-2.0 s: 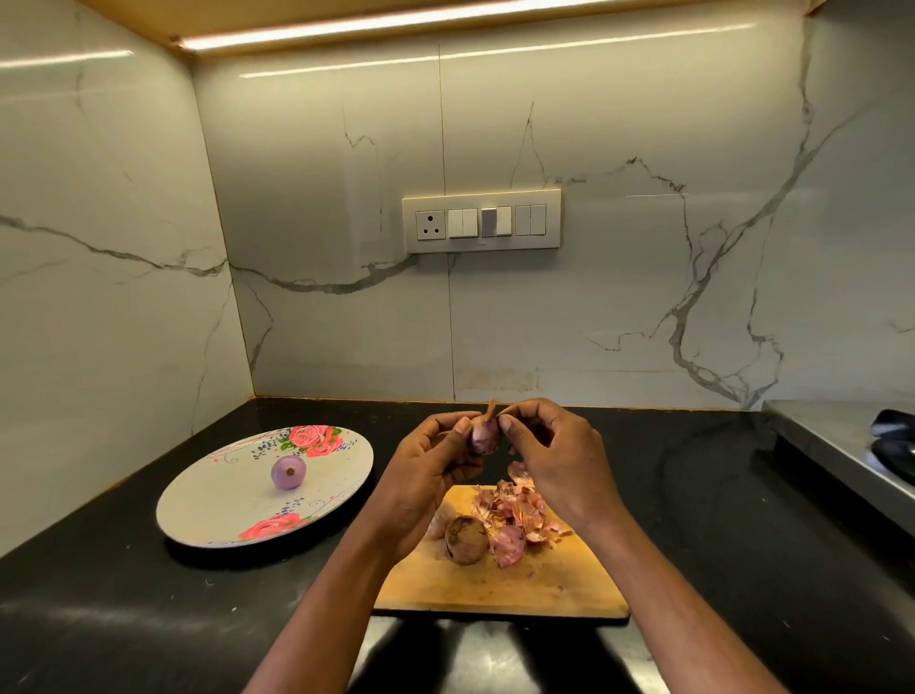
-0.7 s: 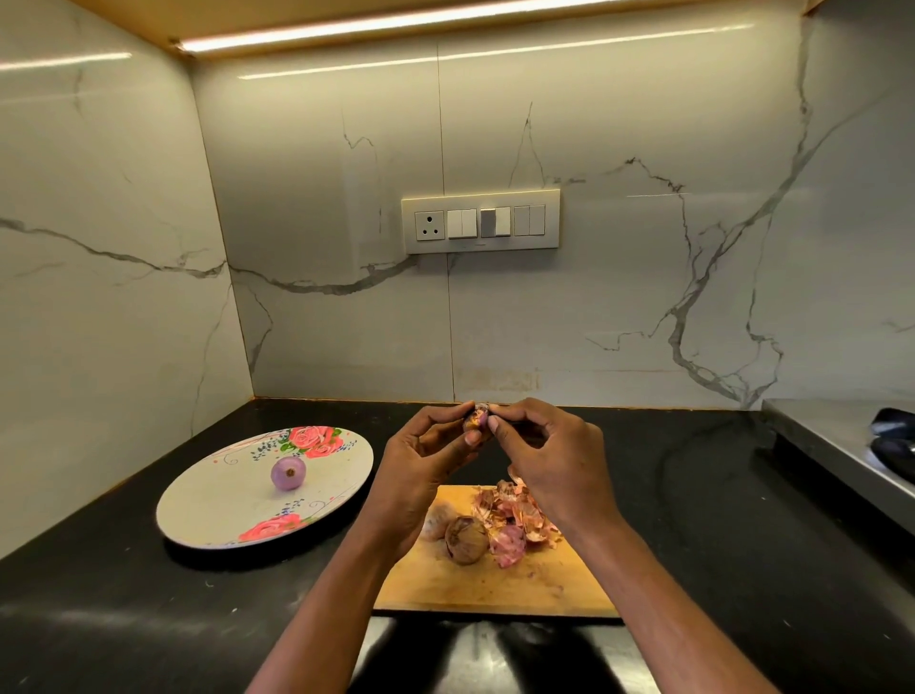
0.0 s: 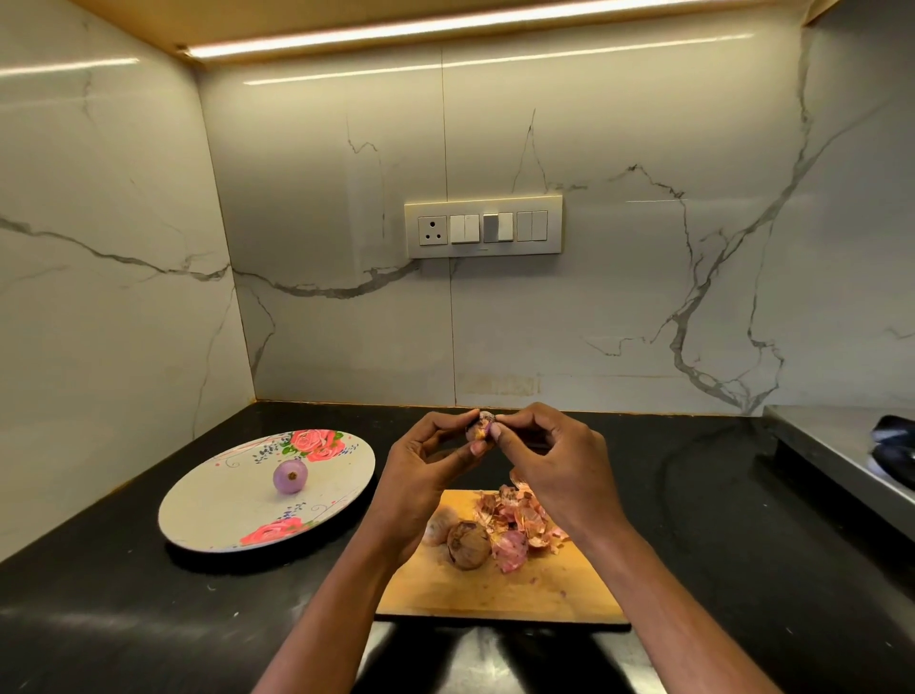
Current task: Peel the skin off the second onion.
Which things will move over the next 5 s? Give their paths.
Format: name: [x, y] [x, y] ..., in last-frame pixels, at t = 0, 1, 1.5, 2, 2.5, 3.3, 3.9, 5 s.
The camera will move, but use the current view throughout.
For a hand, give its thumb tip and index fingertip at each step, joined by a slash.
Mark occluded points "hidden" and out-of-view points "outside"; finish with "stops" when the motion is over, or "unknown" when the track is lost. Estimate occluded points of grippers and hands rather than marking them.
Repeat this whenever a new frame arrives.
left hand: [483, 453]/[480, 423] [487, 452]/[483, 425] [464, 435]/[464, 415] [478, 441]/[471, 414] [481, 451]/[479, 414] [495, 455]/[483, 425] [478, 447]/[470, 415] [484, 456]/[477, 427]
right hand: [498, 428]/[497, 421] [501, 431]/[500, 426] [493, 432]/[497, 403] [490, 441]/[514, 409] [537, 414]/[541, 403] [510, 425]/[504, 419] [495, 434]/[493, 419] [496, 441]/[497, 438]

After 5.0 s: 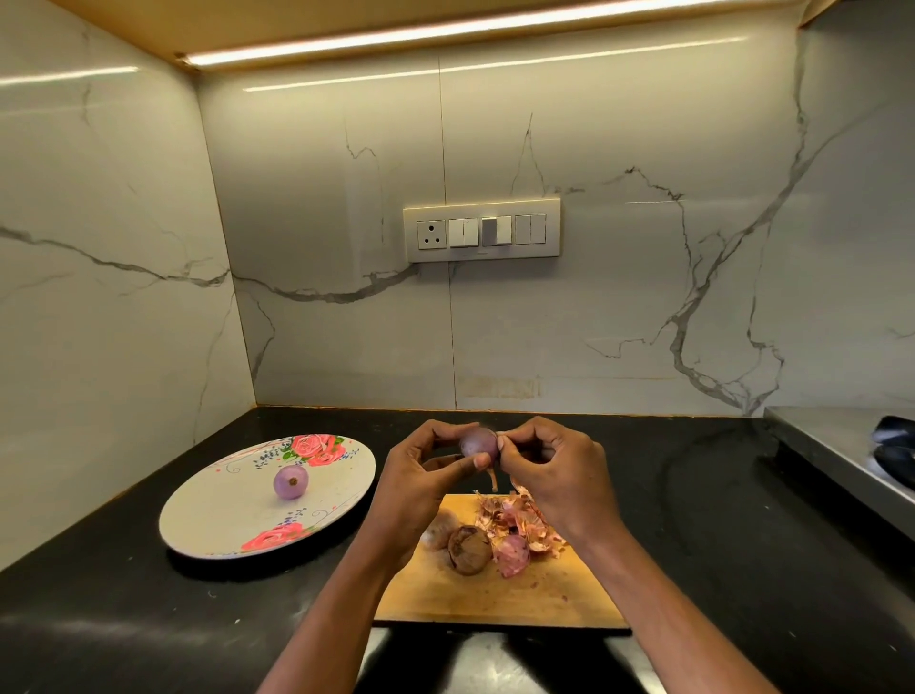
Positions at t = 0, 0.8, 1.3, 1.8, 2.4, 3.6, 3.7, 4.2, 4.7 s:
small purple onion: [479, 445] [483, 447] [477, 425] [478, 439] [481, 452] [485, 441] [480, 438] [472, 439] [469, 439]
left hand: [484, 460]/[477, 431] [487, 463]/[478, 431] [465, 447]/[468, 410] [478, 446]/[478, 419] [484, 461]/[485, 429] [480, 455]/[482, 421] [473, 450]/[475, 417] [477, 444]/[469, 417] [472, 442]/[462, 425]
right hand: [496, 445]/[497, 442] [496, 448]/[510, 428] [519, 451]/[522, 441] [504, 438]/[497, 416] [496, 455]/[494, 443] [540, 436]/[542, 427] [526, 451]/[526, 439] [490, 445]/[489, 435] [487, 444]/[486, 427]

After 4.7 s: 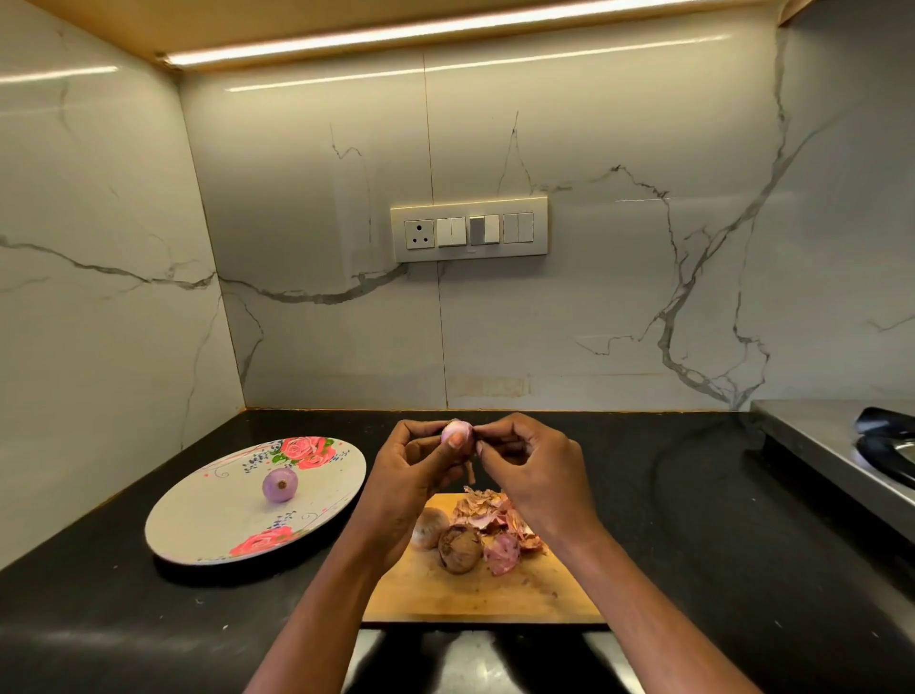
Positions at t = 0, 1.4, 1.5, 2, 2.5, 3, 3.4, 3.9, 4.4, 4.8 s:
left hand: [460, 441]/[451, 424] [457, 442]/[450, 416] [457, 443]/[451, 418] [458, 450]/[454, 426] [461, 451]/[458, 425] [465, 453]/[464, 419] [477, 459]/[472, 427] [461, 447]/[464, 426] [464, 451]/[460, 427] [467, 453]/[459, 426]
right hand: [476, 443]/[475, 426] [472, 448]/[471, 424] [475, 447]/[472, 425] [476, 446]/[473, 433] [475, 446]/[482, 434] [496, 424]/[494, 407] [495, 428]/[492, 422] [486, 484]/[482, 462] [478, 447]/[476, 431] [480, 447]/[478, 436]

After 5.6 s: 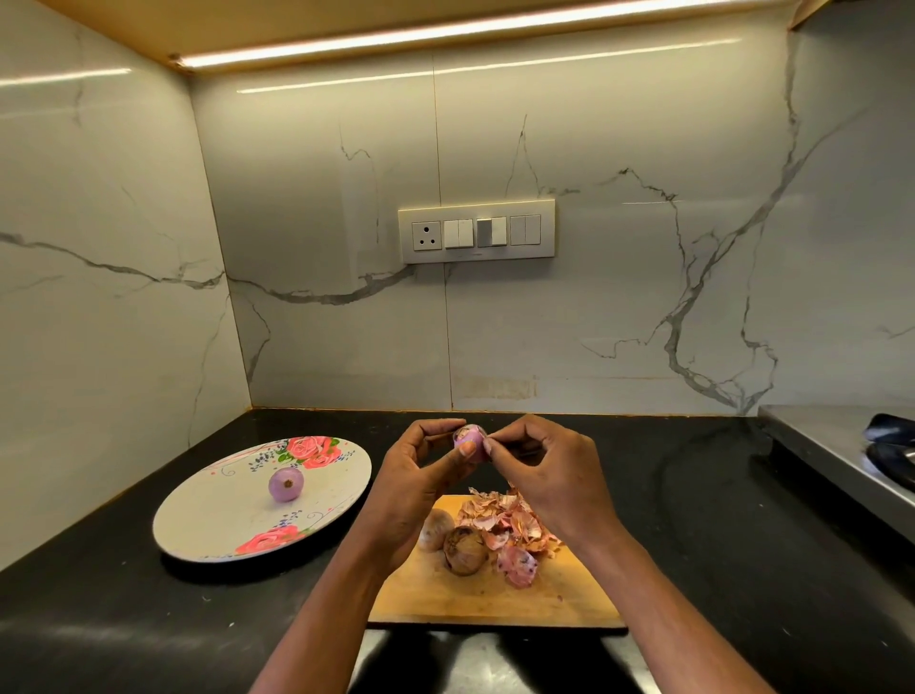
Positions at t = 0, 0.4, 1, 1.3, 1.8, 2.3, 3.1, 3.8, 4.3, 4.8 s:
right hand: [485, 446]/[487, 437] [502, 434]/[507, 426] [517, 425]/[518, 422] [486, 444]/[485, 414] [497, 445]/[489, 429] [517, 444]/[511, 438] [484, 444]/[482, 438] stops

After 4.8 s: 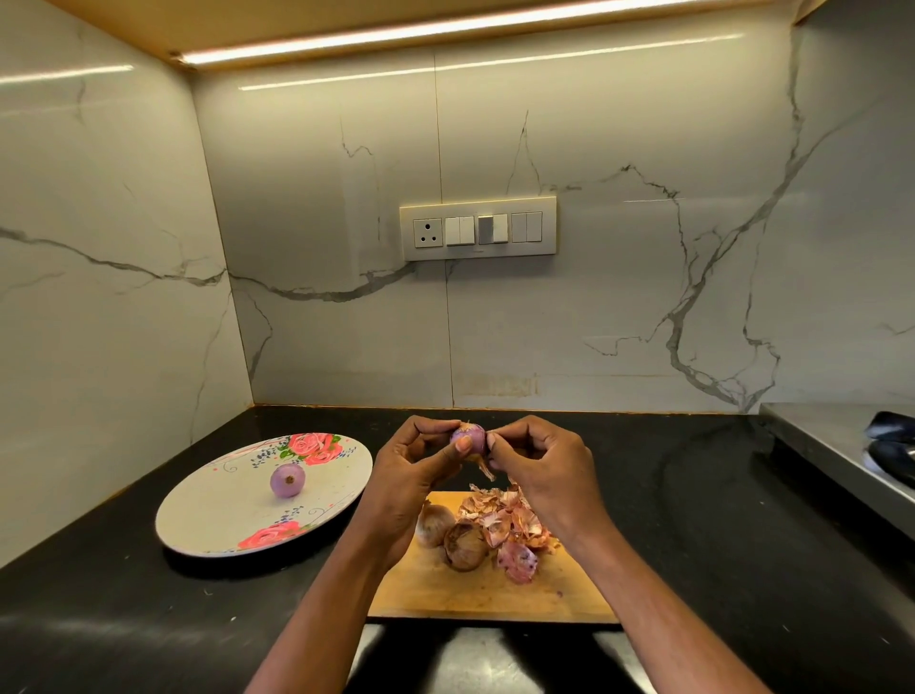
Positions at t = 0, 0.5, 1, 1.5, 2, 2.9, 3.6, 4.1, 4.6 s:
left hand: [467, 447]/[460, 427] [467, 449]/[460, 427] [464, 443]/[461, 423] [473, 449]/[467, 424] [461, 444]/[458, 425] [476, 455]/[476, 430] [476, 457]/[461, 430] [478, 460]/[467, 437] [486, 461]/[476, 435]
right hand: [487, 439]/[488, 437] [490, 433]/[488, 425] [480, 442]/[483, 425] [502, 429]/[499, 423] [491, 463]/[479, 457] [495, 444]/[497, 431] [488, 456]/[483, 435] [489, 458]/[484, 438] [498, 435]/[506, 428]

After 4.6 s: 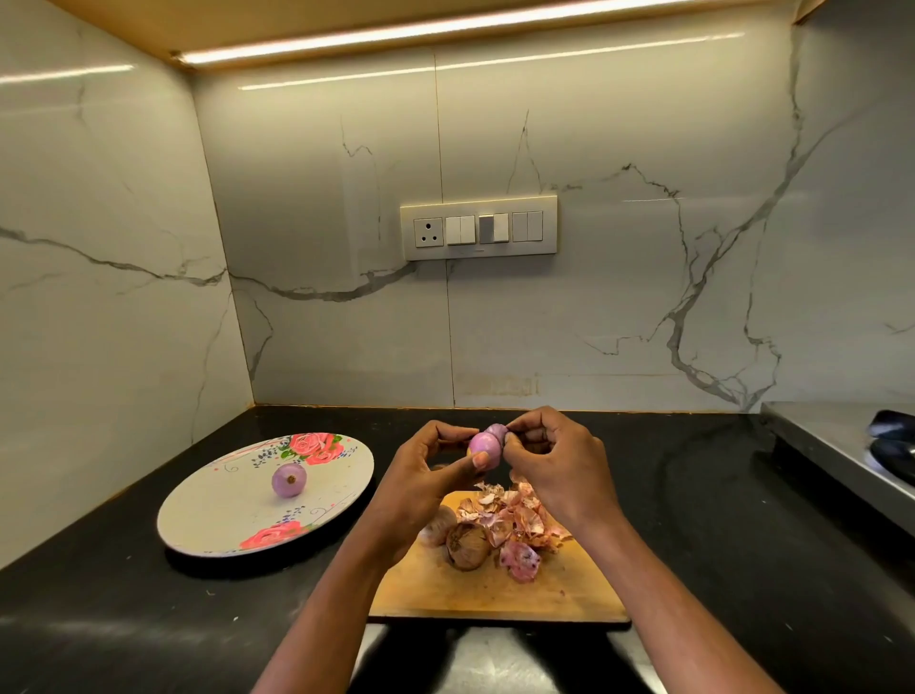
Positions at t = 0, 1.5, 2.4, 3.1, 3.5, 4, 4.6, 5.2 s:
small purple onion: [485, 449] [474, 441] [468, 439] [476, 445] [477, 440] [480, 446] [471, 444] [481, 448]
left hand: [488, 461]/[478, 435] [481, 448]/[467, 421] [458, 436]/[464, 427] [468, 440]/[477, 431] [465, 440]/[474, 430] [467, 444]/[475, 435] [476, 450]/[469, 426] [486, 463]/[475, 435]
right hand: [501, 434]/[509, 427] [489, 469]/[487, 440] [504, 445]/[497, 425] [484, 455]/[491, 419] [484, 450]/[493, 421] [495, 444]/[497, 424] [486, 449]/[485, 426] [504, 441]/[505, 435]

